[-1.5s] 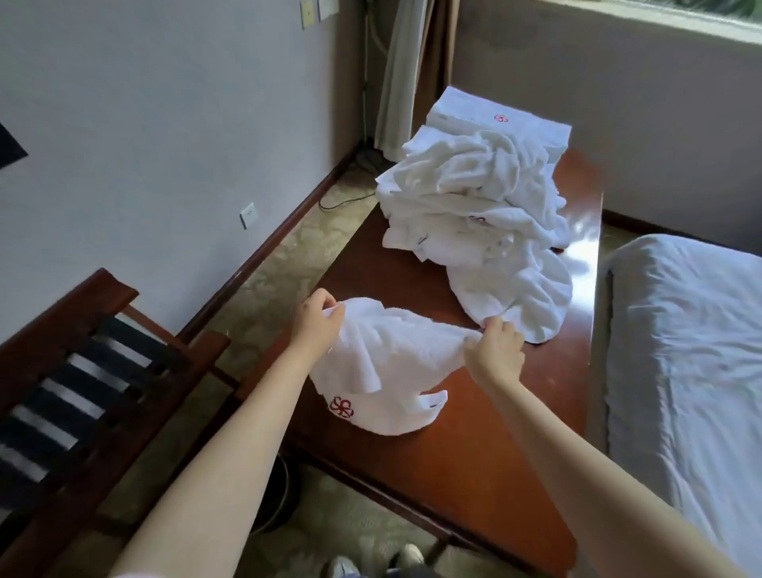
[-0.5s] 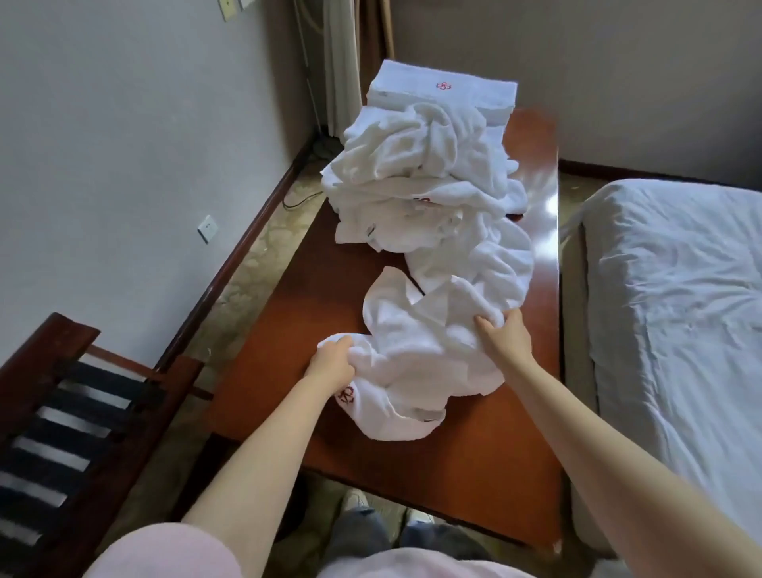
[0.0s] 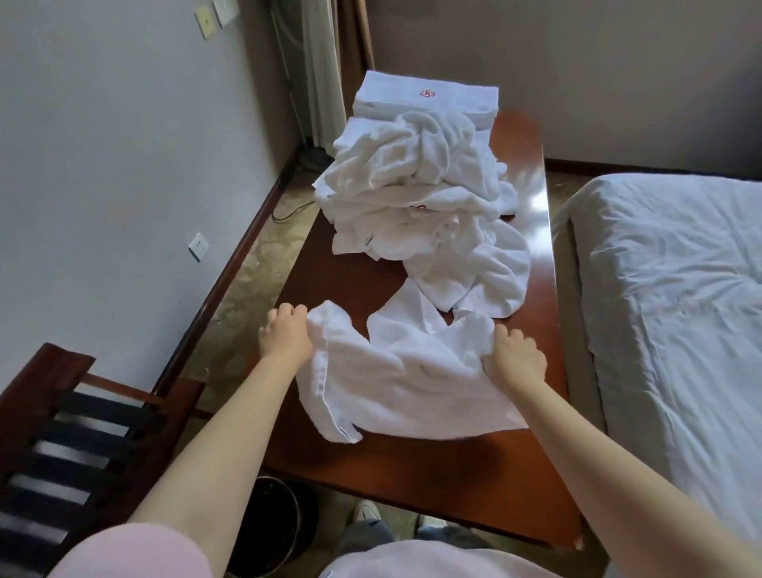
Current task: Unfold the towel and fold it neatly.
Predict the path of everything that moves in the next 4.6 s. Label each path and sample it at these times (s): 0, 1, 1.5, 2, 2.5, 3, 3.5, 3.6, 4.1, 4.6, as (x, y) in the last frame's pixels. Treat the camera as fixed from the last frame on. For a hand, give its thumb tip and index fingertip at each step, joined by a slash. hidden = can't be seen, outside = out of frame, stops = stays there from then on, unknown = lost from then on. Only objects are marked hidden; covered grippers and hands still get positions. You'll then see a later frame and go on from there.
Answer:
white towel with red flower logo: (405, 372) (383, 404) (407, 407) (409, 414) (414, 363) (412, 356) (409, 352) (409, 353) (404, 382) (408, 380)
left hand: (304, 331)/(301, 310) (277, 361)/(264, 352) (367, 341)/(367, 339) (369, 330)/(367, 327) (341, 303)/(333, 282) (357, 427)/(360, 398) (366, 398)/(355, 360) (356, 397)/(358, 357) (342, 428)/(333, 436) (235, 384)/(230, 386)
right hand: (484, 352)/(497, 337) (405, 359)/(412, 354) (476, 360)/(492, 357) (439, 349)/(441, 347) (472, 325)/(487, 301) (387, 454)/(386, 407) (420, 395)/(420, 374) (446, 401)/(432, 382) (459, 475)/(452, 476) (333, 379)/(327, 373)

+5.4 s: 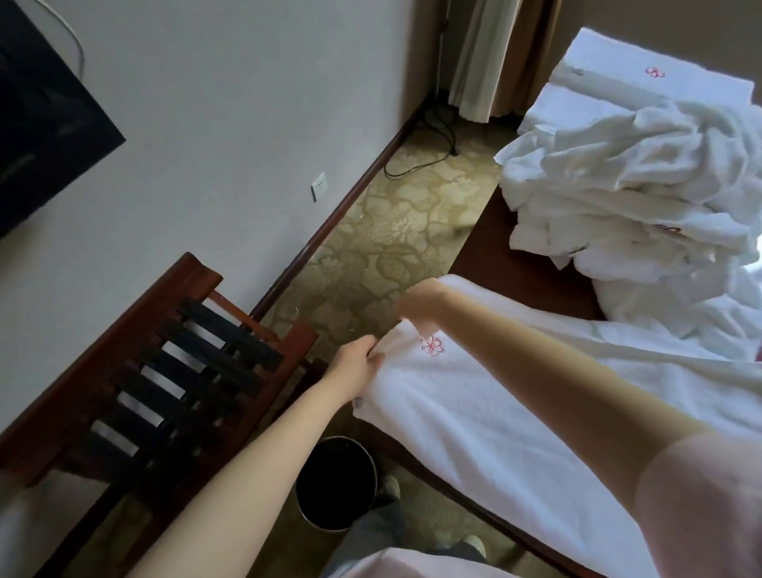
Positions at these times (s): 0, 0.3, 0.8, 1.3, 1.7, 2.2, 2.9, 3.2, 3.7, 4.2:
white towel with red flower logo: (560, 435) (538, 418) (533, 396) (706, 466) (703, 469) (647, 453) (583, 451) (572, 440) (578, 434) (558, 418)
left hand: (376, 353)/(370, 362) (353, 326)/(348, 336) (394, 296)/(387, 311) (692, 396)/(673, 403) outside (609, 477)/(575, 427) (525, 358)/(500, 339) (526, 338)/(503, 330) (527, 342)/(520, 342) (488, 329)/(480, 333)
right hand: (427, 317)/(418, 318) (451, 261)/(440, 254) (489, 210)/(496, 213) (727, 287)/(704, 279) outside (706, 481)/(689, 427) (598, 327)/(604, 320) (556, 307)/(582, 323) (560, 307)/(553, 340) (573, 277)/(575, 277)

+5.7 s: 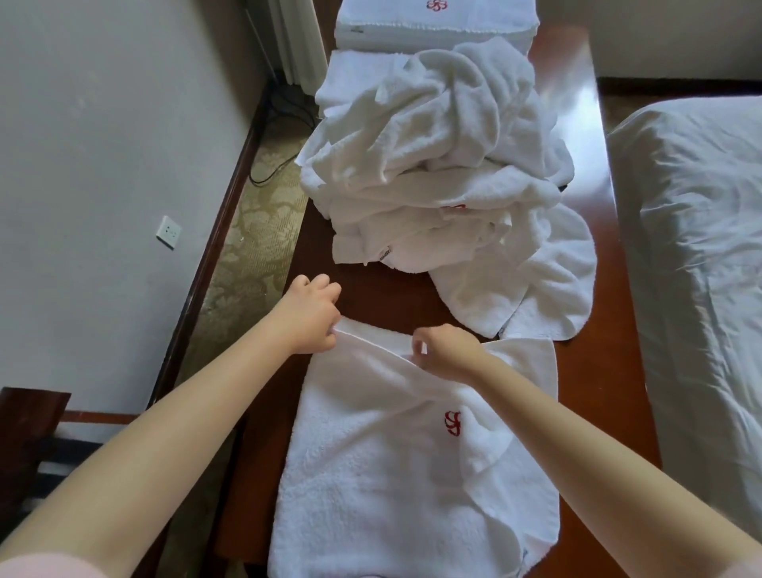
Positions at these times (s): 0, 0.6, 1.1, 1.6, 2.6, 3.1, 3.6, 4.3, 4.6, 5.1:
white towel with red flower logo: (417, 453) (417, 441) (416, 441) (417, 440) (423, 470) (463, 543) (684, 463) outside outside outside
left hand: (334, 326)/(326, 327) (333, 299)/(329, 299) (343, 304)/(335, 297) (348, 300)/(340, 301) (345, 331)/(335, 328) (247, 369)/(226, 381) unknown
right hand: (414, 350)/(416, 350) (392, 302)/(393, 296) (492, 366)/(519, 365) (531, 349)/(561, 363) (549, 366)/(557, 365) (704, 375)/(731, 399) unknown

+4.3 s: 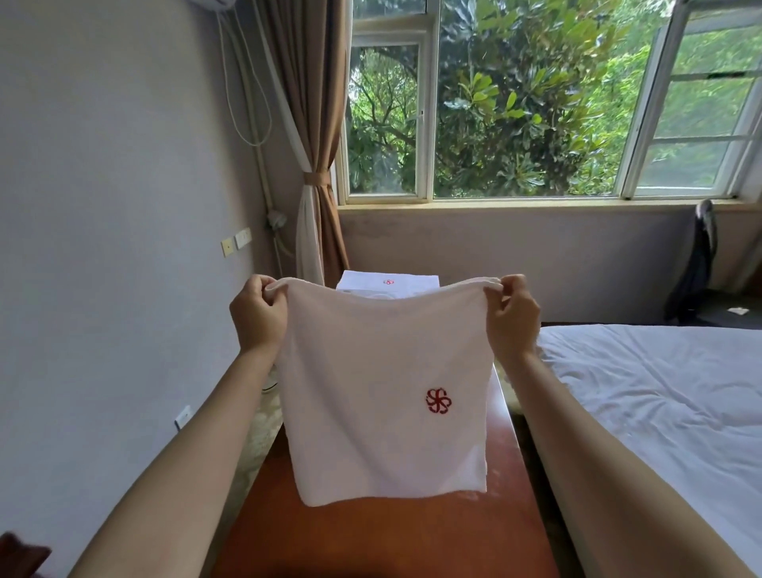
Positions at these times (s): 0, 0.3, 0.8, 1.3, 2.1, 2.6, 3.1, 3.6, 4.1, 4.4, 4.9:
white towel with red flower logo: (387, 393) (386, 376) (378, 434) (372, 359) (374, 415) (361, 364) (375, 450) (380, 341) (393, 471) (393, 510) (398, 529)
left hand: (274, 289)/(274, 291) (272, 311)/(273, 313) (250, 317)/(245, 318) (270, 299)/(267, 301) (278, 308)/(275, 310) (249, 326)/(244, 327) (268, 326)/(264, 329) (281, 310)/(277, 309) (282, 522)/(279, 517) outside (348, 474)/(345, 471)
right hand: (497, 283)/(498, 291) (493, 306)/(498, 311) (482, 313)/(491, 318) (470, 301)/(476, 308) (470, 306)/(475, 314) (460, 317)/(467, 324) (472, 318)/(478, 326) (473, 309)/(470, 308) (472, 484)/(473, 486) (478, 574)/outside (451, 463)/(449, 464)

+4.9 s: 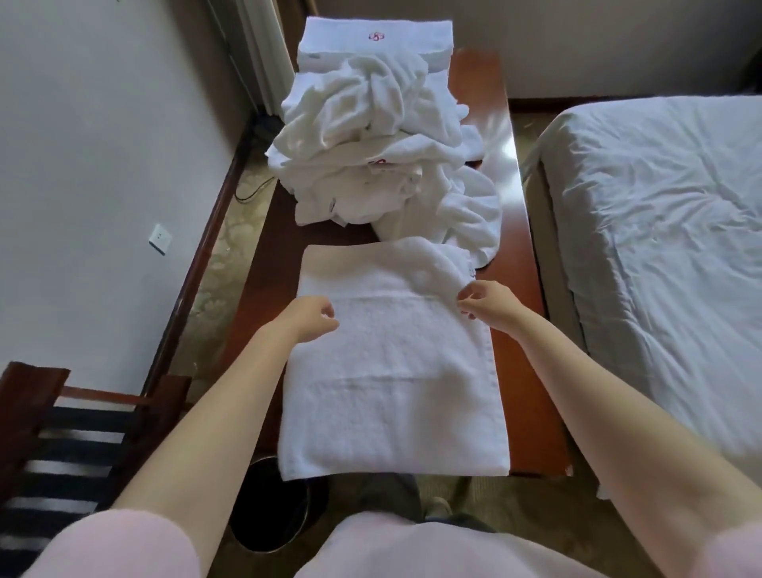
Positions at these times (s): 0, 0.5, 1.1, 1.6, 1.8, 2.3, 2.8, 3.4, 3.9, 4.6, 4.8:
white towel with red flower logo: (395, 364) (396, 355) (396, 357) (395, 355) (398, 351) (390, 348) (369, 352) (344, 359) stops
left hand: (336, 316)/(333, 310) (356, 277)/(354, 267) (358, 285)/(355, 273) (394, 261)/(388, 256) (437, 259)/(435, 263) (474, 357)/(488, 354) (418, 358)/(422, 362) (297, 368)/(303, 365) (321, 346)/(306, 347) (310, 354)/(301, 369) (301, 357)/(295, 368)
right hand: (459, 300)/(456, 300) (427, 270)/(443, 264) (417, 265)/(418, 259) (465, 262)/(486, 261) (456, 279)/(463, 283) (461, 253)/(466, 254) (420, 232)/(427, 227) (324, 256)/(333, 241) (327, 270)/(319, 247) (318, 262)/(320, 252) (320, 259)/(323, 250)

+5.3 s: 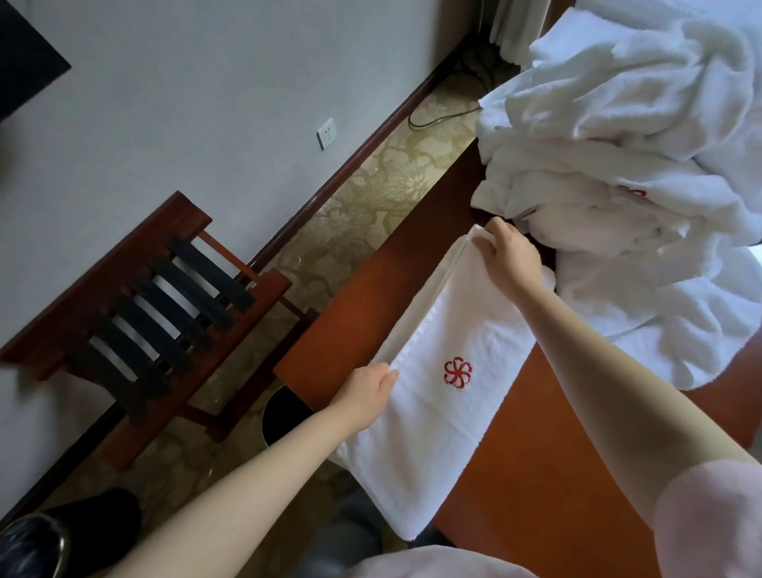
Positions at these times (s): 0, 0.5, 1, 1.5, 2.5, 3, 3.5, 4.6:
white towel with red flower logo: (444, 379) (434, 371) (430, 372) (430, 373) (439, 391) (438, 388) (462, 392) (490, 396)
left hand: (392, 368)/(380, 391) (372, 358)/(358, 375) (368, 386)/(342, 403) (354, 419)/(335, 433) (360, 460)/(347, 495) (373, 468)/(375, 473) (410, 390)/(380, 402) (439, 304)/(419, 297)
right hand: (480, 234)/(491, 239) (467, 241)/(480, 239) (396, 341)/(404, 325) (423, 394)/(450, 364) (442, 456)/(476, 429) (450, 480)/(481, 426) (518, 485)/(557, 448) (573, 486)/(614, 517)

